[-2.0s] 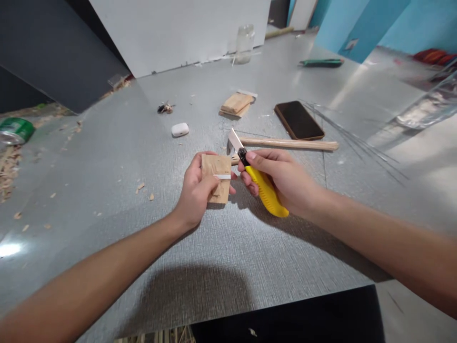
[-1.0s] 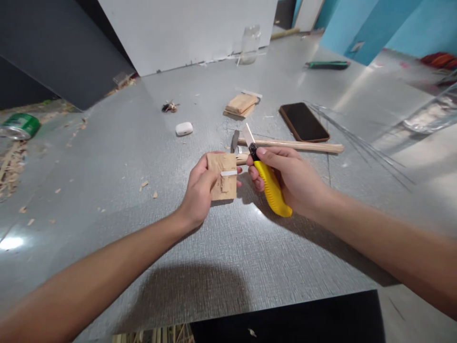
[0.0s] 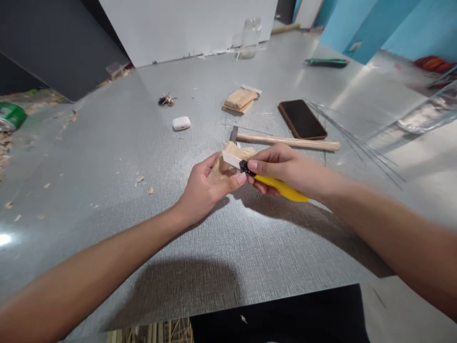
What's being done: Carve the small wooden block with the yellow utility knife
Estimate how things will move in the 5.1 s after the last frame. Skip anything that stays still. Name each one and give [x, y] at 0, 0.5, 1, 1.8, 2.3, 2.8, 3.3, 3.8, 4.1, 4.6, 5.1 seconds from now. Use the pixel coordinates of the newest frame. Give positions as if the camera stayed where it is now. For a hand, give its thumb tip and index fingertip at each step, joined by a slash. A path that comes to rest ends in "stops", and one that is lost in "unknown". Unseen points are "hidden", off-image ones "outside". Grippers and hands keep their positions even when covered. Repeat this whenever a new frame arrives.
small wooden block with white strip: [226, 165] [229, 164] [226, 165] [223, 168] [226, 169] [220, 166] [219, 167] [223, 170] [221, 167] [218, 171] [221, 173]
yellow utility knife: [270, 181] [259, 189] [264, 190] [261, 183] [268, 175] [267, 177] [264, 185] [261, 191] [256, 189] [286, 129] [351, 86]
left hand: [252, 176]/[244, 167] [252, 176]/[236, 176] [249, 172]/[241, 168] [239, 160]/[235, 179] [229, 157]/[232, 163] [238, 161]/[225, 156] [239, 165]/[227, 161] [249, 178]/[236, 168] [250, 171]/[231, 172] [238, 161]/[227, 168] [233, 157]/[231, 167]
right hand: [235, 165]/[256, 187] [228, 169]/[246, 191] [228, 164]/[246, 189] [240, 146]/[245, 172] [253, 138]/[251, 161] [249, 142]/[247, 164] [238, 160]/[246, 180] [231, 172]/[250, 194] [232, 168]/[241, 191] [281, 117]/[275, 138] [347, 77]/[328, 95]

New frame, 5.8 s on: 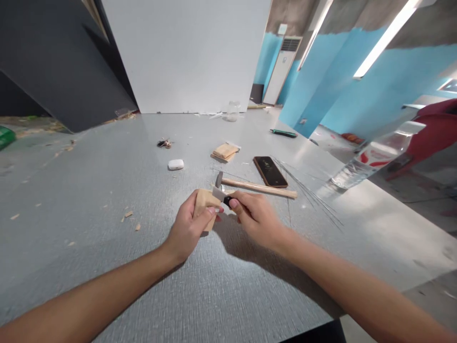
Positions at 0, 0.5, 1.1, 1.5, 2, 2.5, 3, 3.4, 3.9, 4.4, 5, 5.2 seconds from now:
yellow utility knife: [241, 209] [239, 224] [239, 228] [237, 228] [238, 232] [237, 232] [243, 225] [241, 221] [235, 221] [234, 218] [239, 230] [242, 229]
left hand: [217, 205]/[215, 203] [224, 211]/[215, 204] [229, 217]/[216, 206] [227, 214]/[213, 206] [226, 211]/[211, 205] [227, 212]/[214, 206] [228, 211]/[215, 207] [213, 200]/[212, 201] [210, 205]/[213, 197] [213, 207]/[209, 193] [227, 216]/[212, 199] [230, 220]/[213, 201]
right hand: [229, 200]/[227, 212] [220, 205]/[229, 222] [218, 209]/[227, 225] [217, 208]/[221, 225] [217, 209]/[223, 225] [216, 210]/[222, 224] [229, 194]/[230, 205] [231, 192]/[229, 200] [222, 202]/[222, 201] [225, 197]/[222, 200] [219, 208]/[225, 225] [219, 210]/[230, 226]

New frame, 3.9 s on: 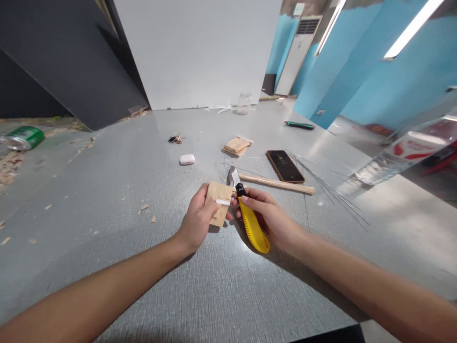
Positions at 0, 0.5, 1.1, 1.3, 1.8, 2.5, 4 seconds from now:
yellow utility knife: [249, 216] [248, 214] [254, 226] [257, 225] [248, 222] [254, 218] [262, 207]
left hand: [223, 200]/[225, 193] [226, 202]/[221, 188] [241, 211]/[225, 194] [244, 216]/[226, 196] [239, 205]/[220, 195] [230, 205]/[221, 188] [238, 205]/[230, 189]
right hand: [236, 197]/[236, 196] [238, 192]/[235, 195] [232, 203]/[239, 220] [233, 205]/[243, 222] [231, 199]/[233, 214] [235, 199]/[237, 213] [240, 192]/[248, 204]

